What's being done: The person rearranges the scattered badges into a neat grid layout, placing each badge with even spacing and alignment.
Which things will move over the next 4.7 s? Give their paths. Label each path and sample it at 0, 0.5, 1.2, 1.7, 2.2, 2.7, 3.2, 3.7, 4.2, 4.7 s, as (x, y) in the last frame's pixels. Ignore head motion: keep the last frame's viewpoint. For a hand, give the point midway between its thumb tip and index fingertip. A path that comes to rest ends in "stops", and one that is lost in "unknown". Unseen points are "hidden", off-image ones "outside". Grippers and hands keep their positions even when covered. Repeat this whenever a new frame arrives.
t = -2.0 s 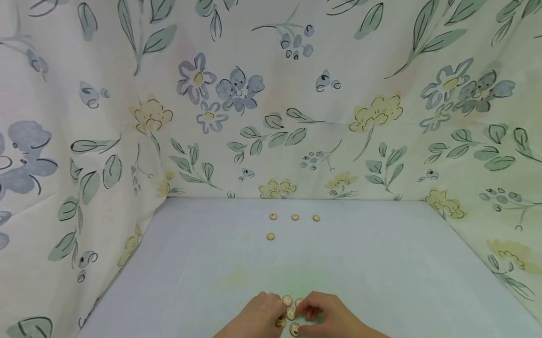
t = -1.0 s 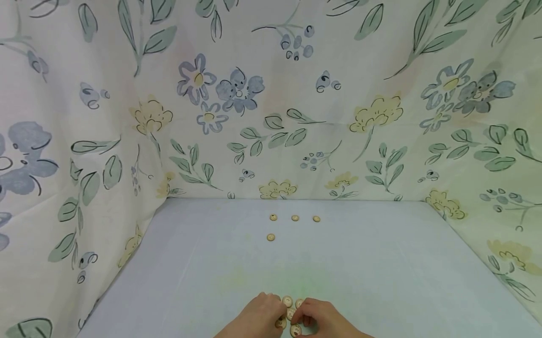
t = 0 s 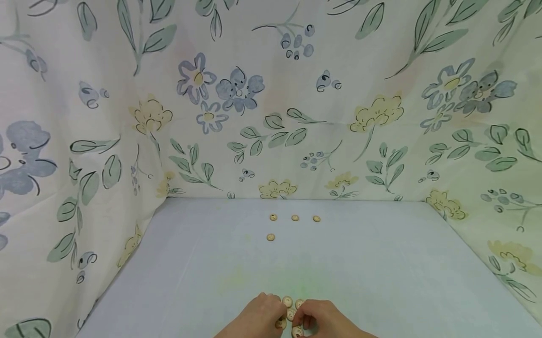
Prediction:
round wooden badge: (297, 332) (299, 327) (301, 301) (304, 274) (299, 254) (297, 239) stops
right hand: (295, 334) (296, 329) (300, 306) (302, 278) (298, 256) (296, 241) (295, 239) (294, 239) (294, 240) (297, 243)

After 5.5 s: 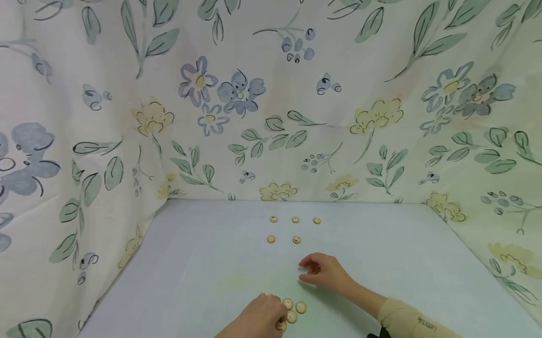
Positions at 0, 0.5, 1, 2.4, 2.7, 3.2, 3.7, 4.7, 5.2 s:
round wooden badge: (301, 307) (301, 307) (301, 307) (301, 307) (302, 307) (302, 303) (307, 286) (318, 244) (321, 240)
right hand: (300, 274) (302, 302) (300, 312) (301, 311) (301, 311) (301, 307) (307, 291) (319, 245) (322, 242)

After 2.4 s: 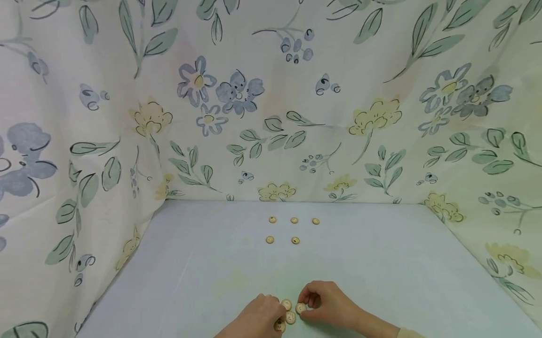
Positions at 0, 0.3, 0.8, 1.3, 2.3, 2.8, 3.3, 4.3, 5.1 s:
round wooden badge: (301, 308) (301, 308) (301, 304) (306, 287) (317, 244) (320, 240) stops
right hand: (300, 312) (300, 312) (300, 308) (306, 292) (318, 246) (321, 243) (321, 243) (322, 249) (308, 283)

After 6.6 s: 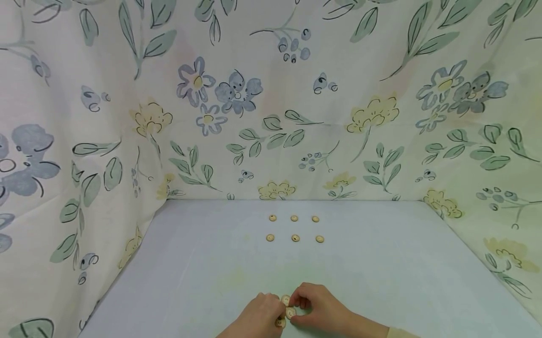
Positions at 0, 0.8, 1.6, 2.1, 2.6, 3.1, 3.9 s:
round wooden badge: (290, 312) (291, 311) (294, 306) (292, 287) (285, 274) (274, 263) (268, 260)
right hand: (290, 315) (290, 315) (294, 310) (293, 291) (285, 277) (273, 266) (267, 263)

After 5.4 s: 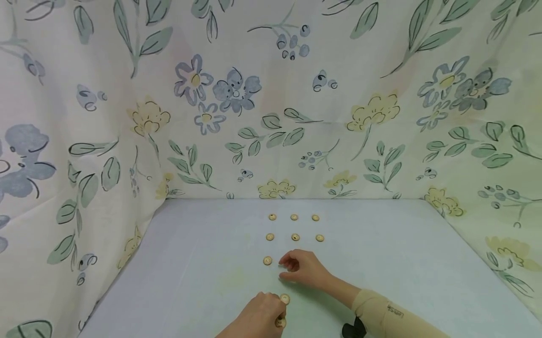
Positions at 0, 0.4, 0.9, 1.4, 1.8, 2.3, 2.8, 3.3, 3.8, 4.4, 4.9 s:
round wooden badge: (285, 300) (285, 300) (285, 300) (285, 300) (284, 299) (284, 299) (285, 299) (285, 299) (287, 300) (291, 287) (299, 268)
right hand: (280, 273) (283, 282) (285, 297) (282, 301) (281, 302) (281, 304) (282, 303) (283, 304) (285, 305) (290, 291) (297, 272)

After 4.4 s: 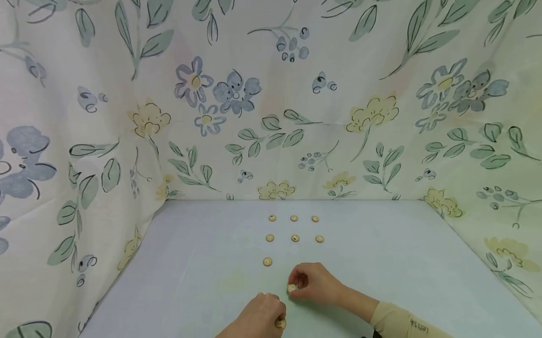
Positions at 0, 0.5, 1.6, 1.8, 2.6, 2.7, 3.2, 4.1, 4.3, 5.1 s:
round wooden badge: (291, 288) (299, 269) (297, 262) stops
round wooden badge: (280, 324) (280, 324) (281, 323) (280, 323) (281, 323) (281, 323) (281, 325) (280, 323) (280, 323) (292, 312)
left hand: (275, 328) (277, 328) (279, 329) (279, 329) (279, 329) (279, 329) (278, 329) (279, 328) (278, 328) (290, 315)
right hand: (290, 292) (297, 273) (295, 264) (295, 265) (296, 265) (295, 265) (298, 267) (310, 301) (312, 309) (318, 322)

